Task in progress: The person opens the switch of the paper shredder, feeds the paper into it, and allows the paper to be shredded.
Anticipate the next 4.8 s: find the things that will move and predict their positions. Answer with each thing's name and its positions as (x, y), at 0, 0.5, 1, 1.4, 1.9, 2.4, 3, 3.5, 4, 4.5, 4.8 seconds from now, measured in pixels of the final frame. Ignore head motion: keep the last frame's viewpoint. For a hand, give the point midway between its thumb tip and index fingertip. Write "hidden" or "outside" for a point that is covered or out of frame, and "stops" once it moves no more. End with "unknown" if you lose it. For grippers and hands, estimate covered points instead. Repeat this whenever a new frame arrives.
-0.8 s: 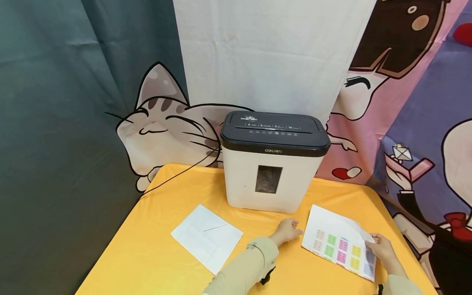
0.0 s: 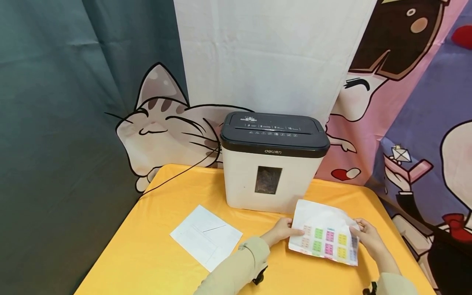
paper sheet with colourful printed tables: (324, 232) (309, 223) (296, 209) (287, 200) (276, 189) (275, 182) (272, 170) (275, 151) (275, 130) (276, 114) (278, 109)
left hand: (304, 232) (288, 222) (275, 207) (264, 199) (251, 189) (244, 184) (237, 170) (235, 155) (234, 134) (236, 117) (240, 111)
right hand: (350, 228) (338, 219) (327, 207) (318, 196) (304, 191) (303, 183) (298, 177) (303, 160) (306, 137) (309, 120) (311, 116)

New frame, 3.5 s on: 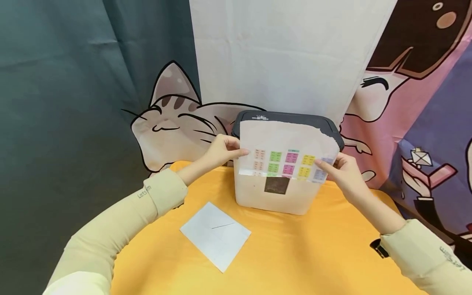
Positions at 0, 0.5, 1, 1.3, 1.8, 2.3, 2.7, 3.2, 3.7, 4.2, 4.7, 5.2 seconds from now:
paper sheet with colourful printed tables: (287, 151) (287, 129) (290, 113) (292, 108) (292, 114) (290, 112) (290, 112) (289, 113) (295, 107) (294, 90) (290, 87) (299, 103)
left hand: (246, 153) (245, 133) (248, 115) (252, 110) (254, 113) (254, 114) (254, 115) (253, 117) (256, 117) (276, 114) (285, 120) (265, 120)
right hand: (316, 161) (319, 137) (323, 120) (325, 116) (324, 120) (321, 120) (321, 121) (321, 122) (329, 112) (317, 115) (302, 128) (347, 103)

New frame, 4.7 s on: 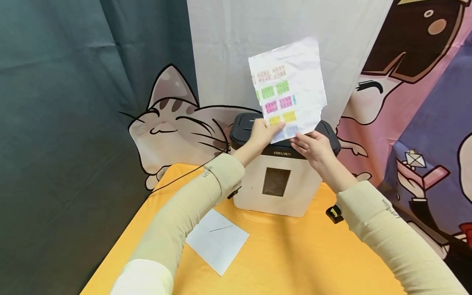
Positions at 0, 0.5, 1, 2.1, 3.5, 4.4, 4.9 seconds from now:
paper sheet with colourful printed tables: (288, 89) (296, 105) (292, 107) (292, 109) (294, 112) (294, 115) (290, 115)
left hand: (283, 122) (263, 122) (260, 112) (258, 108) (261, 109) (261, 113) (257, 115)
right hand: (300, 130) (343, 105) (332, 111) (326, 114) (325, 118) (326, 119) (322, 121)

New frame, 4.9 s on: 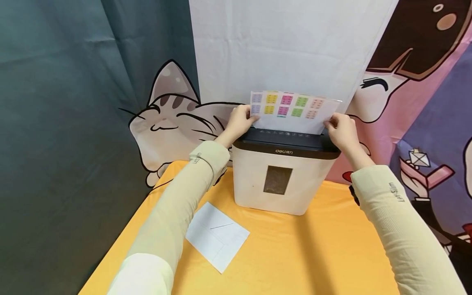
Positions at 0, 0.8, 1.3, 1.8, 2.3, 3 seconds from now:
paper sheet with colourful printed tables: (293, 113) (289, 117) (288, 121) (286, 125) (285, 128) hidden
left hand: (259, 113) (257, 118) (257, 117) (257, 120) (256, 121) (252, 124)
right hand: (325, 120) (323, 117) (321, 125) (321, 126) (323, 126) (326, 130)

